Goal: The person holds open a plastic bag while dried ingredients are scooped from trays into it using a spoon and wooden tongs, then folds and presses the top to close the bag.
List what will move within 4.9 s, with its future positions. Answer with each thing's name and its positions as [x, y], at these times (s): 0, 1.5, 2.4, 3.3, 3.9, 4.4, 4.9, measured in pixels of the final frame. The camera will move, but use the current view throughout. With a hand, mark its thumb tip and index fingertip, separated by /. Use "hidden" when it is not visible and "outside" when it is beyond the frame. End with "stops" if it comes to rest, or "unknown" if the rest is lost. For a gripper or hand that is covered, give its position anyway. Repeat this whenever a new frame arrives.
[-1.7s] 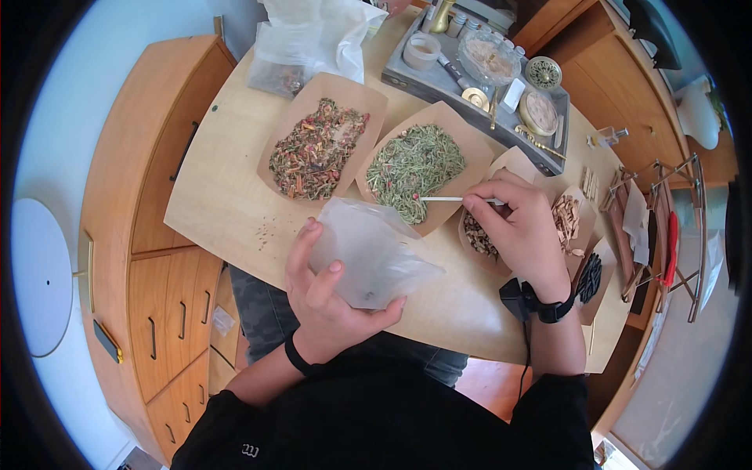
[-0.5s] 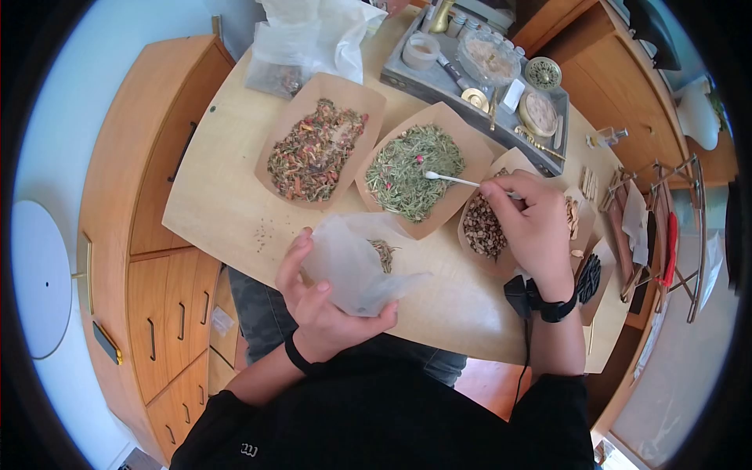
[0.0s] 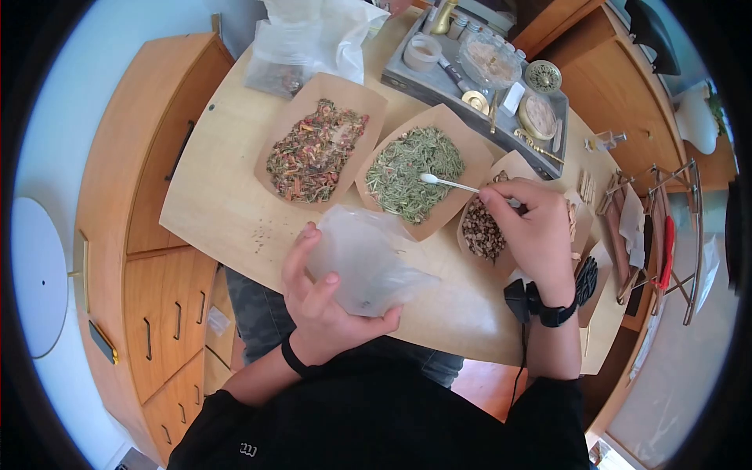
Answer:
long white plastic spoon: [465, 187] [497, 169] [469, 192] [462, 198] [488, 185] [462, 194] [479, 200]
right hand: [487, 195]/[486, 190] [516, 176]/[515, 171] [491, 193]/[486, 181] [487, 197]/[480, 191] [512, 186]/[504, 180] [486, 196]/[477, 192] [506, 198]/[497, 192]

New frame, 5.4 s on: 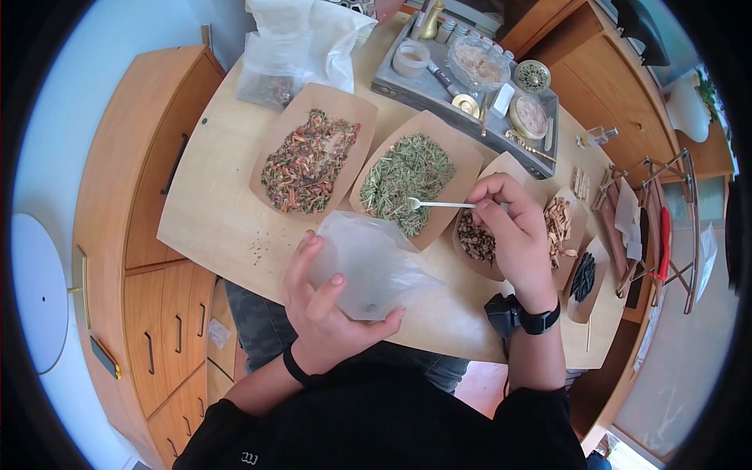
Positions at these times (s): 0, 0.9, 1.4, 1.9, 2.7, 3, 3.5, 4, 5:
long white plastic spoon: [454, 204] [452, 203] [466, 208] [450, 205] [443, 211] [449, 221] [447, 207] [437, 209] [442, 185]
right hand: [478, 202]/[471, 199] [477, 201]/[473, 196] [488, 202]/[487, 191] [478, 202]/[473, 195] [466, 211]/[455, 203] [480, 216]/[473, 200] [469, 206]/[464, 199] [461, 206]/[457, 201] [475, 202]/[466, 188]

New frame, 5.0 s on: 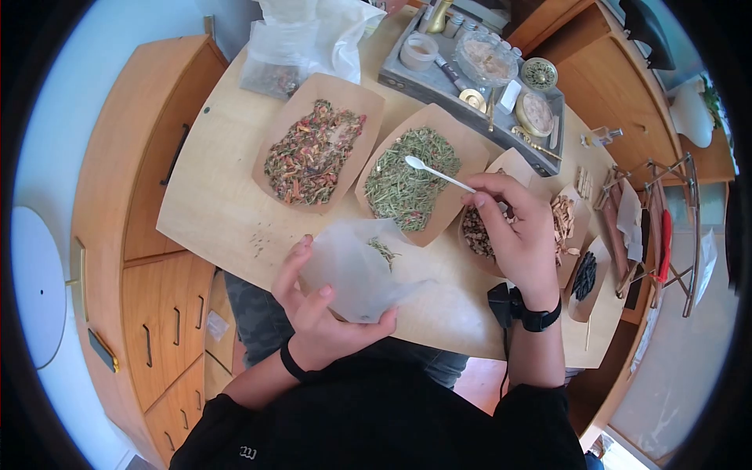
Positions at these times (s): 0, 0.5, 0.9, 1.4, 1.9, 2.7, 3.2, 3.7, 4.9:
long white plastic spoon: [449, 179] [458, 196] [475, 215] [439, 236] [470, 200] [489, 193] [462, 202] [470, 206] [453, 246]
left hand: [387, 301]/[332, 285] [362, 309]/[306, 270] [357, 310]/[306, 255] [350, 311]/[288, 233] [349, 341]/[225, 250] [268, 266]/[290, 204] [267, 264]/[322, 248] [276, 245]/[328, 233] [281, 232]/[328, 209]
right hand: [482, 197]/[472, 183] [488, 208]/[478, 197] [500, 224]/[492, 213] [460, 244]/[456, 232] [494, 211]/[487, 200] [510, 202]/[505, 192] [477, 210]/[480, 196] [507, 211]/[506, 220] [509, 232]/[504, 264]

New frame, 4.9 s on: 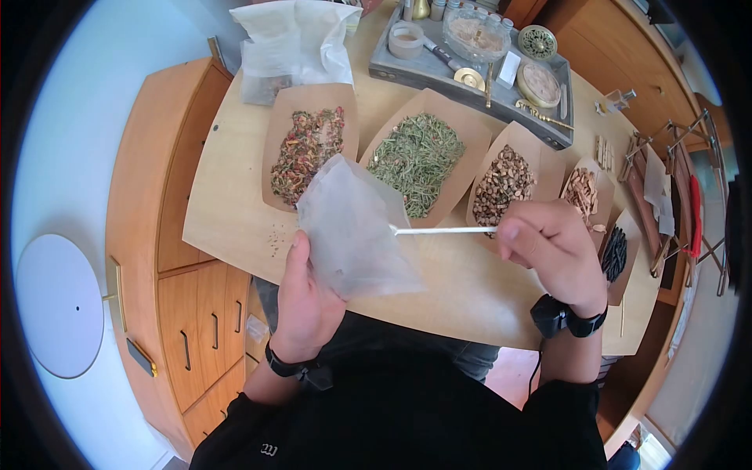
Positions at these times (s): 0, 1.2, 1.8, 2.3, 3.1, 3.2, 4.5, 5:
long white plastic spoon: [452, 230] [454, 214] [456, 182] [462, 176] [464, 175] [450, 181] [440, 183] [454, 171]
left hand: [289, 231]/[334, 206] [287, 240]/[322, 208] [296, 240]/[325, 210] [295, 239]/[326, 209] [294, 240]/[328, 208] [294, 240]/[327, 207] [283, 240]/[326, 209] [280, 245]/[323, 215]
right hand: [510, 210]/[511, 246] [503, 199]/[509, 237] [486, 178]/[484, 212] [499, 172]/[499, 209] [499, 177]/[499, 209] [481, 183]/[483, 217] [476, 183]/[480, 217] [498, 173]/[498, 212]

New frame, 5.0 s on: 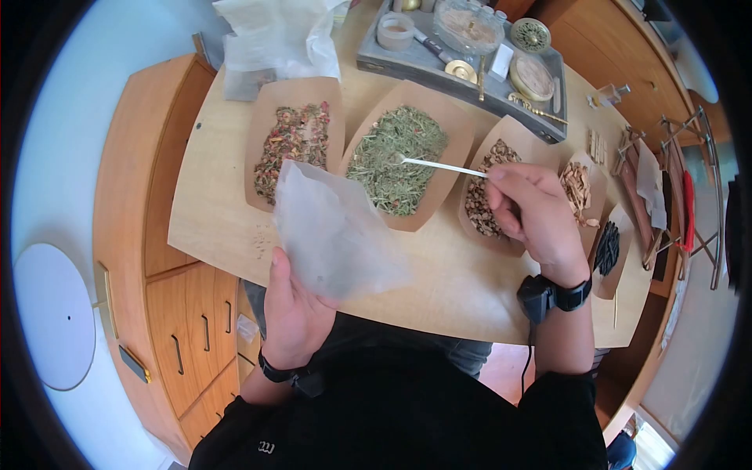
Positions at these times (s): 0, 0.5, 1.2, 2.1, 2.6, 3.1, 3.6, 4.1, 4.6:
long white plastic spoon: [447, 167] [467, 203] [461, 153] [461, 156] [460, 153] [463, 149] [477, 135] [442, 155] [458, 153]
left hand: [267, 247]/[310, 214] [282, 255]/[330, 221] [275, 248]/[316, 210] [355, 316]/[245, 245] [375, 295]/[291, 224] [370, 289]/[288, 235] [369, 277]/[301, 227] [373, 277]/[300, 225] [377, 278]/[309, 226]
right hand: [493, 168]/[493, 209] [536, 204]/[525, 242] [493, 207]/[509, 201] [383, 296]/[399, 296] [480, 194]/[492, 192] [495, 176]/[497, 164] [515, 146]/[512, 133] [477, 166]/[471, 152] [509, 177]/[501, 161]

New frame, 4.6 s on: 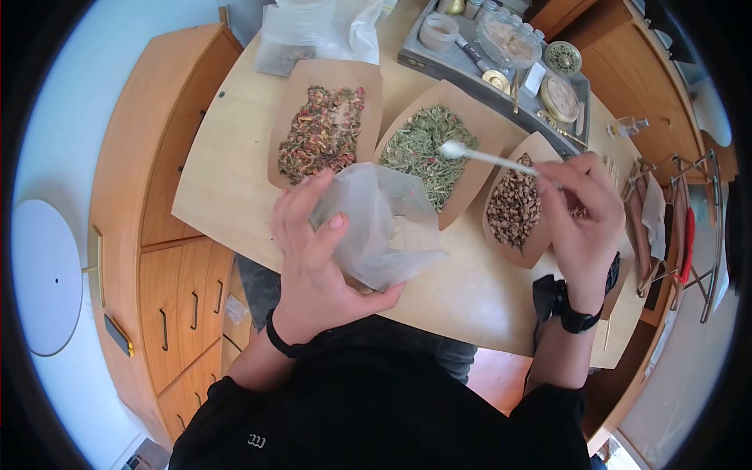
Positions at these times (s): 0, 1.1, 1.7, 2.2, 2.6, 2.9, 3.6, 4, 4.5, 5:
long white plastic spoon: [496, 160] [500, 149] [474, 161] [486, 162] [476, 174] [474, 164] [472, 169] [475, 167] [486, 156] [478, 165]
right hand: [536, 190]/[532, 173] [539, 173]/[537, 159] [504, 177]/[499, 163] [530, 190]/[527, 175] [507, 186]/[501, 172] [509, 179]/[502, 169] [506, 180]/[501, 167] [510, 185]/[504, 170] [529, 173]/[525, 159] [510, 183]/[504, 169]

